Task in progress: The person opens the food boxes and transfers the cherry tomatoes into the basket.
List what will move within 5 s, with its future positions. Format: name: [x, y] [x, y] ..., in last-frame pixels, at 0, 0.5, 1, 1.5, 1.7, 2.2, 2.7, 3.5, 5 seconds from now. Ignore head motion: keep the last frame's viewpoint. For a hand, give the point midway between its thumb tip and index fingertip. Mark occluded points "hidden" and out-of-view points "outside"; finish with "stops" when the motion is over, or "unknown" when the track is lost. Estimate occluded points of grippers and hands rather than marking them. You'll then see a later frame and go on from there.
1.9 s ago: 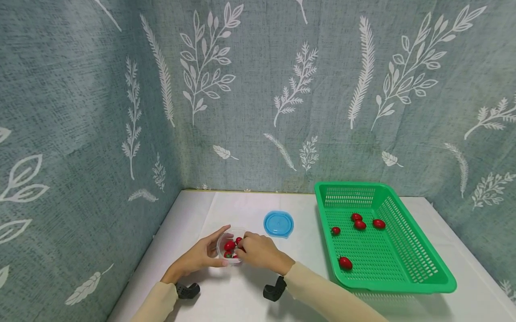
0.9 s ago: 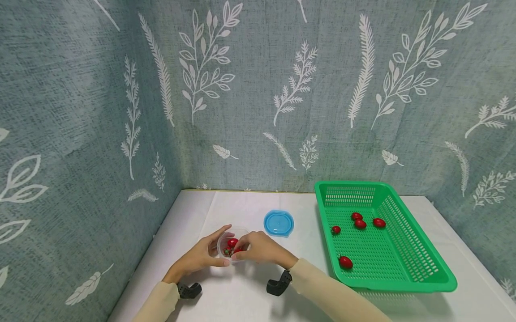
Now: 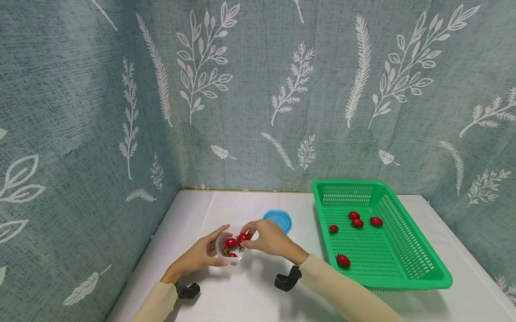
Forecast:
red cherry tomato: [243, 239] [254, 227] [268, 221] [285, 216] [292, 215] [315, 213] [332, 210] [361, 216] [367, 230]
right hand: [235, 240] [246, 229] [259, 223] [275, 218] [283, 217] [307, 214] [323, 212] [353, 217] [340, 212]

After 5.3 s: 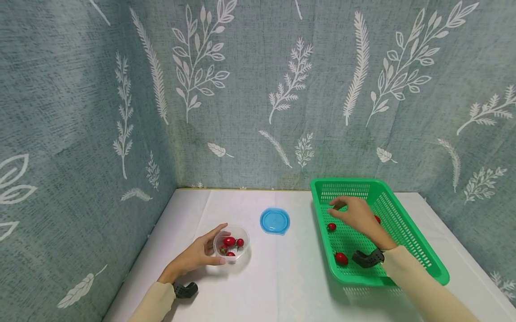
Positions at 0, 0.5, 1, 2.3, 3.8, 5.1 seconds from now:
right hand: [321, 208] [296, 206] [268, 215] [230, 246] [225, 254] [236, 242]

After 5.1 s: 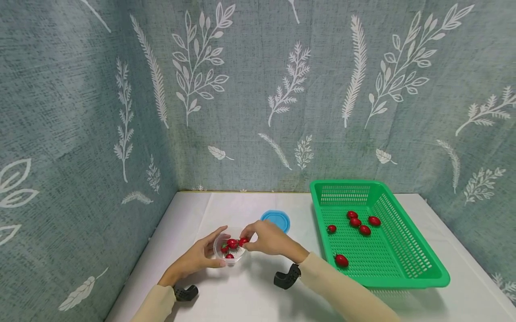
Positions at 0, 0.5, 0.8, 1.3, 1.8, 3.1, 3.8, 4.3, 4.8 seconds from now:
small red cherry tomato: [244, 241] [257, 231] [268, 225] [288, 217] [309, 210] [353, 220] [354, 225] [355, 235] [355, 235]
right hand: [236, 244] [250, 233] [260, 228] [278, 219] [300, 213] [344, 222] [348, 229] [343, 221] [322, 209]

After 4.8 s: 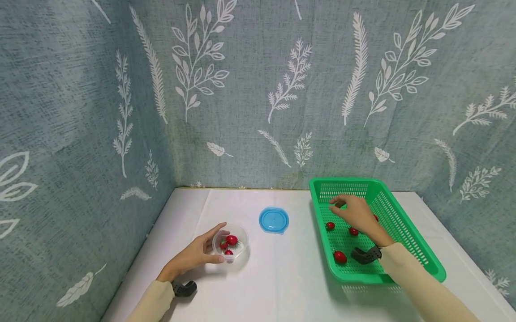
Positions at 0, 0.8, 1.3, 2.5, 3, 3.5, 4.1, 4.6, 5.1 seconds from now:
plump red cherry tomato: [231, 240] [231, 240] [231, 240] [232, 241] [228, 241] [226, 246] [225, 246] [223, 252] [223, 252]
right hand: [322, 206] [279, 212] [254, 224] [225, 244] [222, 245] [221, 246] [220, 249] [219, 252] [220, 253]

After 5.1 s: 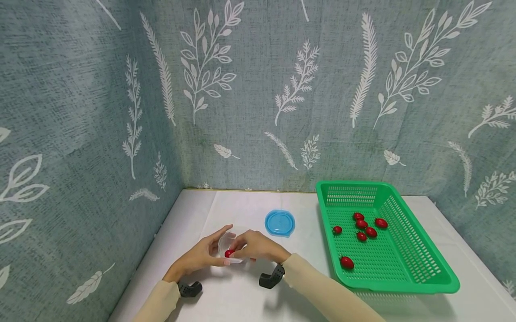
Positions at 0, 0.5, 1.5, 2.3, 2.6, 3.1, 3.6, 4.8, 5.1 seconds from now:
plump red cherry tomato: [229, 253] [231, 251] [243, 233] [257, 223] [267, 219] [284, 215] [306, 208] [345, 206] [348, 209]
right hand: [225, 255] [225, 252] [234, 236] [248, 226] [257, 221] [274, 215] [294, 209] [336, 206] [340, 210]

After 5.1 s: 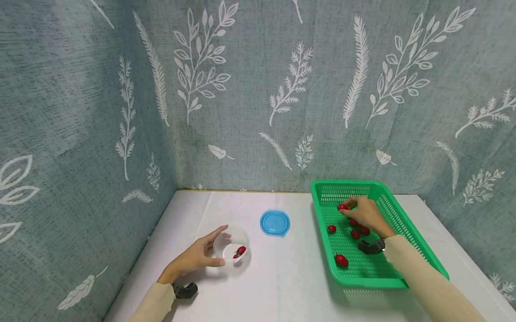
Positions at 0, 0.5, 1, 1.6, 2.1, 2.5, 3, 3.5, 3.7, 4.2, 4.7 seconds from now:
plump red cherry tomato: [343, 207] [344, 213] [342, 224] stops
cherry tomato with green stem: [241, 250] [241, 250] [241, 250] [241, 250] [241, 250] [241, 250] [241, 250] [241, 250] [241, 250] [235, 254] [227, 256]
right hand: [334, 209] [335, 215] [334, 210] [313, 203] [286, 210] [266, 218] [249, 231] [235, 244] [232, 248] [226, 253] [228, 256]

